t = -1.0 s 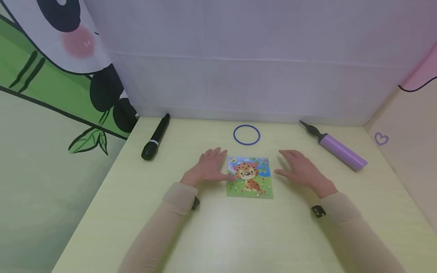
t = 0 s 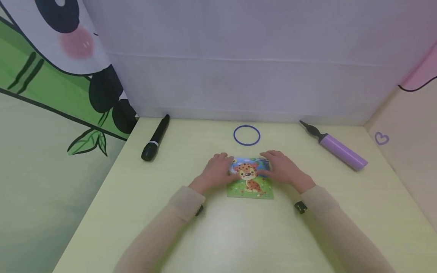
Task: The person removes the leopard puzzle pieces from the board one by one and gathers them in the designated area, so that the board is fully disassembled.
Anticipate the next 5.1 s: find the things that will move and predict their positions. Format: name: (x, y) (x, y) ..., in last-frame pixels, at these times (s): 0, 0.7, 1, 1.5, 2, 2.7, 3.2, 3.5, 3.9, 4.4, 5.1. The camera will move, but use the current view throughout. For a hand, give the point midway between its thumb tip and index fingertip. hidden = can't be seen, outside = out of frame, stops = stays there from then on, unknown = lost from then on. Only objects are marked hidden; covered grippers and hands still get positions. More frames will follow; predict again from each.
left hand: (230, 168) (240, 177) (242, 179) (248, 185) (252, 189) stops
right hand: (252, 163) (253, 162) (255, 160) (258, 157) (256, 155) (254, 155) (246, 155) (244, 155) (240, 156) (238, 157) (233, 160)

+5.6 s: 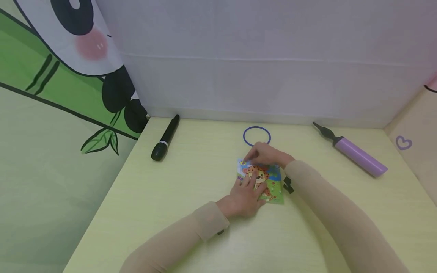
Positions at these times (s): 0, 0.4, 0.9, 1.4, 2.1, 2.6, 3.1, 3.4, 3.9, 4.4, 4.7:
puzzle piece with sky and bee: (245, 166) (245, 166) (245, 166) (245, 166) (245, 166) (246, 166) (246, 166) (246, 166) (250, 164) (264, 160) (272, 161)
right hand: (240, 162) (239, 163) (237, 163) (236, 162) (236, 161) (237, 161) (237, 161) (237, 160) (240, 156) (254, 151) (263, 152)

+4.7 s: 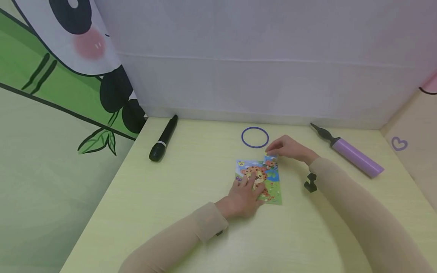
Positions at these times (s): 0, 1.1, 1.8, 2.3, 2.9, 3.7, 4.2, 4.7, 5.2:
puzzle piece with sky and bee: (270, 162) (287, 167) (289, 169) (289, 169) (289, 169) stops
right hand: (261, 153) (277, 160) (276, 162) (276, 163) (276, 162) (275, 162) (275, 163) (273, 161) (260, 161)

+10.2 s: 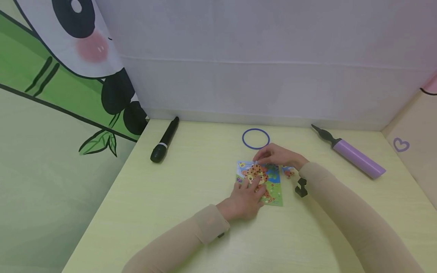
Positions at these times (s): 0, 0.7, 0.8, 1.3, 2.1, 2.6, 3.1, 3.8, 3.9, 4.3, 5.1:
puzzle piece with leopard's head: (258, 169) (258, 169) (258, 169) (258, 169) (261, 166) (273, 165) (287, 167) (304, 171) stops
right hand: (250, 162) (250, 163) (250, 163) (249, 163) (252, 158) (264, 158) (279, 160) (293, 165) stops

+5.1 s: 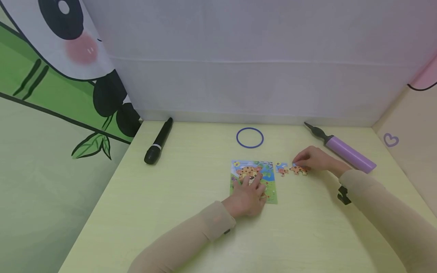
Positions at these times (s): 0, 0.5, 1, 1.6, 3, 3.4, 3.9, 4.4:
right hand: (287, 164) (287, 164) (284, 161) (274, 160) (260, 166) (260, 166) stops

